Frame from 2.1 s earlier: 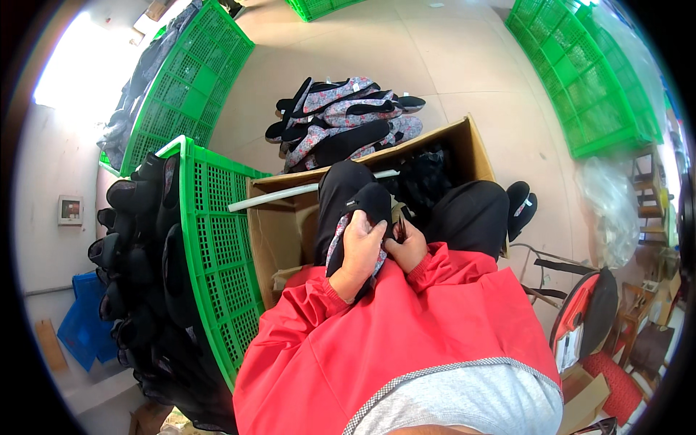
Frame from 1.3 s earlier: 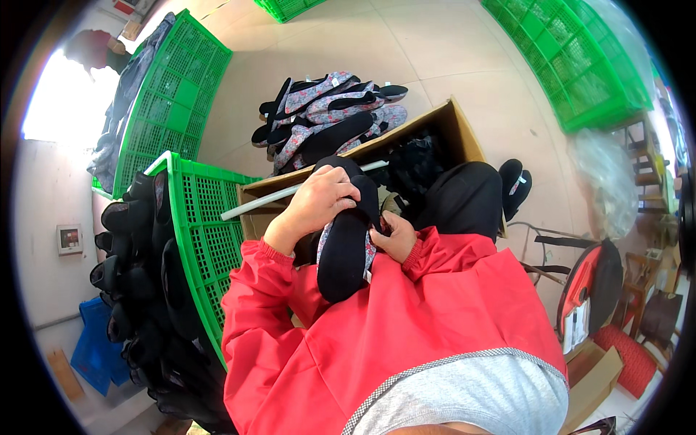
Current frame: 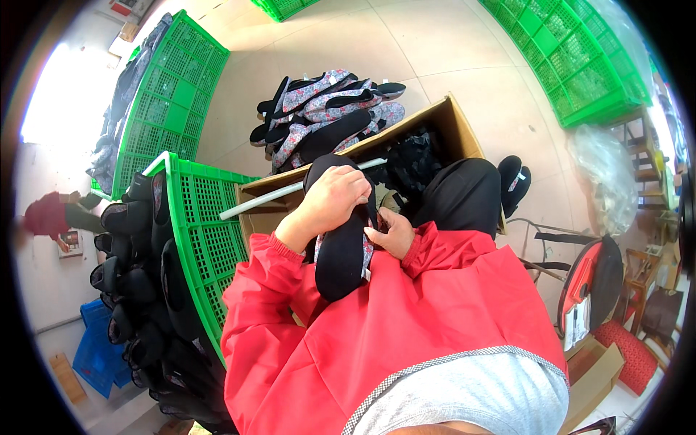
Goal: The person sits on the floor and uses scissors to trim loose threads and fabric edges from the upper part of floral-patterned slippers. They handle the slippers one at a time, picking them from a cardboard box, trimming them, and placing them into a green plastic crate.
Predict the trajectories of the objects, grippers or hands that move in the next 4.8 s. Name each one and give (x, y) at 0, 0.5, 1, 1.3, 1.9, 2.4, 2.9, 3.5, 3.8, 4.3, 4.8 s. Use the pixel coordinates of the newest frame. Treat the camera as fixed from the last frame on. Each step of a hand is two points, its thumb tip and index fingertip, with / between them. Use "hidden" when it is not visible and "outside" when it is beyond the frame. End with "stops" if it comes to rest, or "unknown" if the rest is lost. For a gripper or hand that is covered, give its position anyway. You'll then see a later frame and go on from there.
black slipper with floral lining: (345, 241) (346, 241) (345, 242) (345, 241) (348, 243) (349, 234) (346, 243) (313, 216) (318, 206) (321, 206) (330, 208)
small scissors: (382, 222) (385, 206) (381, 204) (381, 204) (388, 213) (393, 208) (387, 216) (381, 213) (387, 206) stops
left hand: (364, 198)/(362, 196) (367, 191)/(363, 188) (369, 190)/(366, 187) (370, 190)/(367, 187) (386, 154)/(392, 145) (340, 199)/(336, 190) (323, 223)/(311, 219) (278, 205)/(288, 196) (280, 200)/(284, 198) (297, 204)/(300, 203) (325, 202)/(326, 192)
right hand: (365, 232)/(379, 229) (381, 210)/(383, 203) (378, 209)/(382, 206) (377, 209)/(382, 208) (368, 223)/(382, 206) (375, 217)/(382, 205) (370, 228)/(380, 222) (373, 223)/(372, 208) (375, 219)/(372, 195) (378, 214)/(375, 196) (378, 217)/(375, 200)

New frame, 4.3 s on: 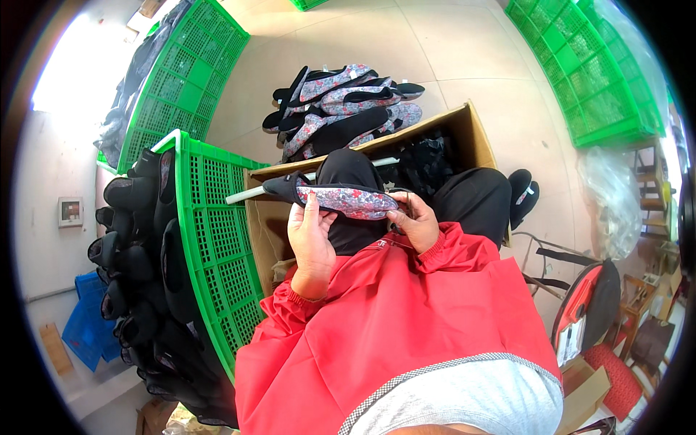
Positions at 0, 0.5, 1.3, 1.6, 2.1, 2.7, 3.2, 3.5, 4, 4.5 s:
black slipper with floral lining: (333, 200) (341, 203) (329, 201) (316, 199) (318, 197) (319, 193) (366, 186) (364, 182) (371, 211) (367, 222)
small scissors: (401, 207) (400, 211) (403, 211) (401, 200) (395, 206) (407, 210) (423, 196) (421, 189) (425, 192) (415, 202)
left hand: (308, 196)/(311, 195) (338, 197)/(339, 187) (363, 198)/(361, 196) (374, 192)/(373, 191) (378, 192)/(377, 188) (379, 184)/(378, 177) (352, 180)/(359, 167) (363, 209)/(369, 181) (360, 210)/(355, 189) (361, 202)/(374, 206)
right hand: (389, 214)/(388, 196) (388, 217)/(387, 200) (390, 219)/(388, 200) (408, 201)/(400, 186) (391, 216)/(388, 205) (390, 228)/(391, 204) (409, 198)/(403, 198) (412, 190)/(405, 199) (417, 187)/(406, 193) (406, 199)/(404, 206)

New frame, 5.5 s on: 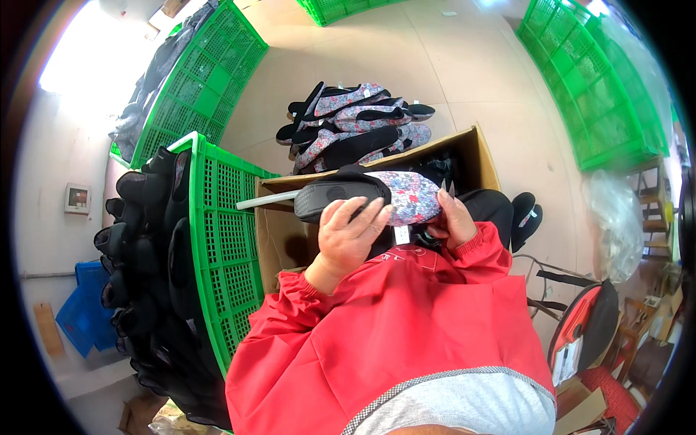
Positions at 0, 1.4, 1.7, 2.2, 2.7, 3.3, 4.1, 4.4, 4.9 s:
black slipper with floral lining: (372, 196) (376, 216) (379, 223) (370, 213) (370, 214) (349, 218) (366, 218) (358, 204) (362, 212)
small scissors: (447, 194) hidden hidden (386, 185) (388, 188) (398, 207) (385, 208) (370, 204) (382, 211)
left hand: (378, 224)/(388, 209) (368, 209)/(360, 216) (369, 211)/(360, 216) (372, 230)/(357, 225) (367, 231)/(356, 229) (322, 221)/(324, 214) (357, 214)/(352, 200) (339, 191)/(336, 189) (343, 203)/(340, 197)
right hand: (445, 185)/(425, 195) (382, 232)/(392, 222) (372, 217)/(381, 208) (367, 200)/(367, 190) (367, 196)/(374, 188) (376, 213)/(376, 202) (373, 216)/(380, 211) (361, 214)/(368, 211) (372, 220)/(379, 218)

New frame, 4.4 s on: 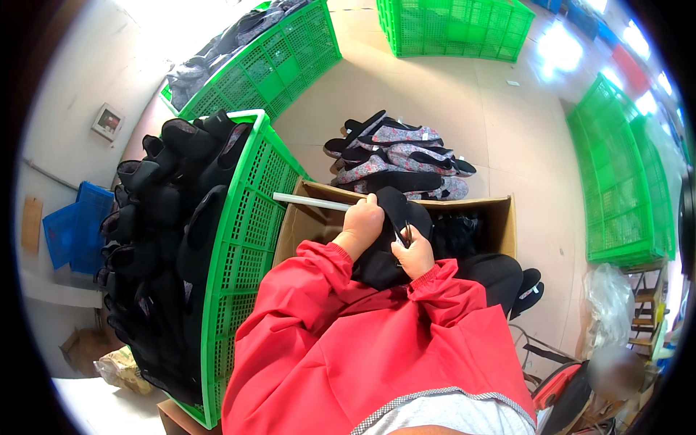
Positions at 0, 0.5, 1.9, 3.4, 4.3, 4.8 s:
black slipper with floral lining: (391, 234) (395, 241) (439, 268) (393, 258) (413, 267) (425, 273)
small scissors: (405, 237) (412, 246) hidden (436, 274) (470, 277) (463, 275)
left hand: (376, 216)/(374, 214) (377, 228)/(375, 222) (439, 286)/(426, 235) (390, 247)/(399, 227) (368, 216)/(379, 224) (376, 240)/(387, 251)
right hand: (394, 243)/(401, 243) (400, 252)/(407, 252) (479, 228)/(465, 219) (433, 278)/(421, 263) (455, 281)/(451, 267) (477, 265)/(462, 264)

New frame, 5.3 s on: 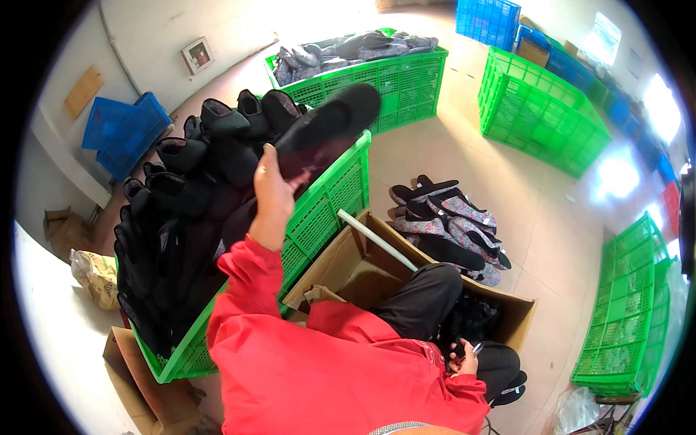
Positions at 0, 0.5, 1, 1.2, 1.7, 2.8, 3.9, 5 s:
black slipper with floral lining: (324, 130) (292, 144) stops
small scissors: (465, 350) (464, 350) (466, 354) (466, 353) (463, 354) (461, 351) (456, 343) (453, 339)
black slipper with floral lining: (420, 226) (420, 226) (420, 226) (420, 226) (426, 229) (433, 219) (400, 323) (408, 333)
left hand: (269, 146)/(286, 144) (312, 178)/(309, 167) (410, 268)/(411, 250) (425, 267)/(425, 247) (425, 242)/(425, 220) (436, 226)/(435, 218) (428, 346)/(432, 337) (447, 335)/(449, 331)
right hand: (471, 343)/(463, 341) (466, 344)/(462, 340) (463, 347)/(461, 341) (461, 347)/(460, 342) (458, 351)/(457, 345) (458, 349)/(457, 343) (444, 340)/(446, 331) (441, 335)/(445, 326)

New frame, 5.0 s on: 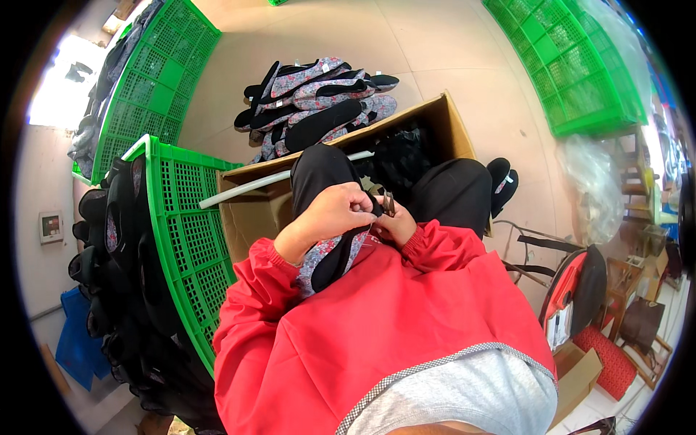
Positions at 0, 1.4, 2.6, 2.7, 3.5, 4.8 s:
small scissors: (388, 206) (377, 205) (375, 204) (375, 204) (388, 202) (461, 205)
black slipper with floral lining: (335, 248) (341, 245) (338, 246) (337, 246) (344, 240) (426, 241)
left hand: (370, 218)/(367, 212) (371, 191)/(372, 193) (371, 190)/(373, 193) (372, 190)/(373, 193) (356, 248)/(349, 222) (412, 214)/(429, 199)
right hand: (372, 215)/(368, 200) (376, 208)/(379, 215) (375, 205)/(377, 213) (375, 205)/(377, 213) (393, 196)/(385, 204) (440, 221)/(434, 201)

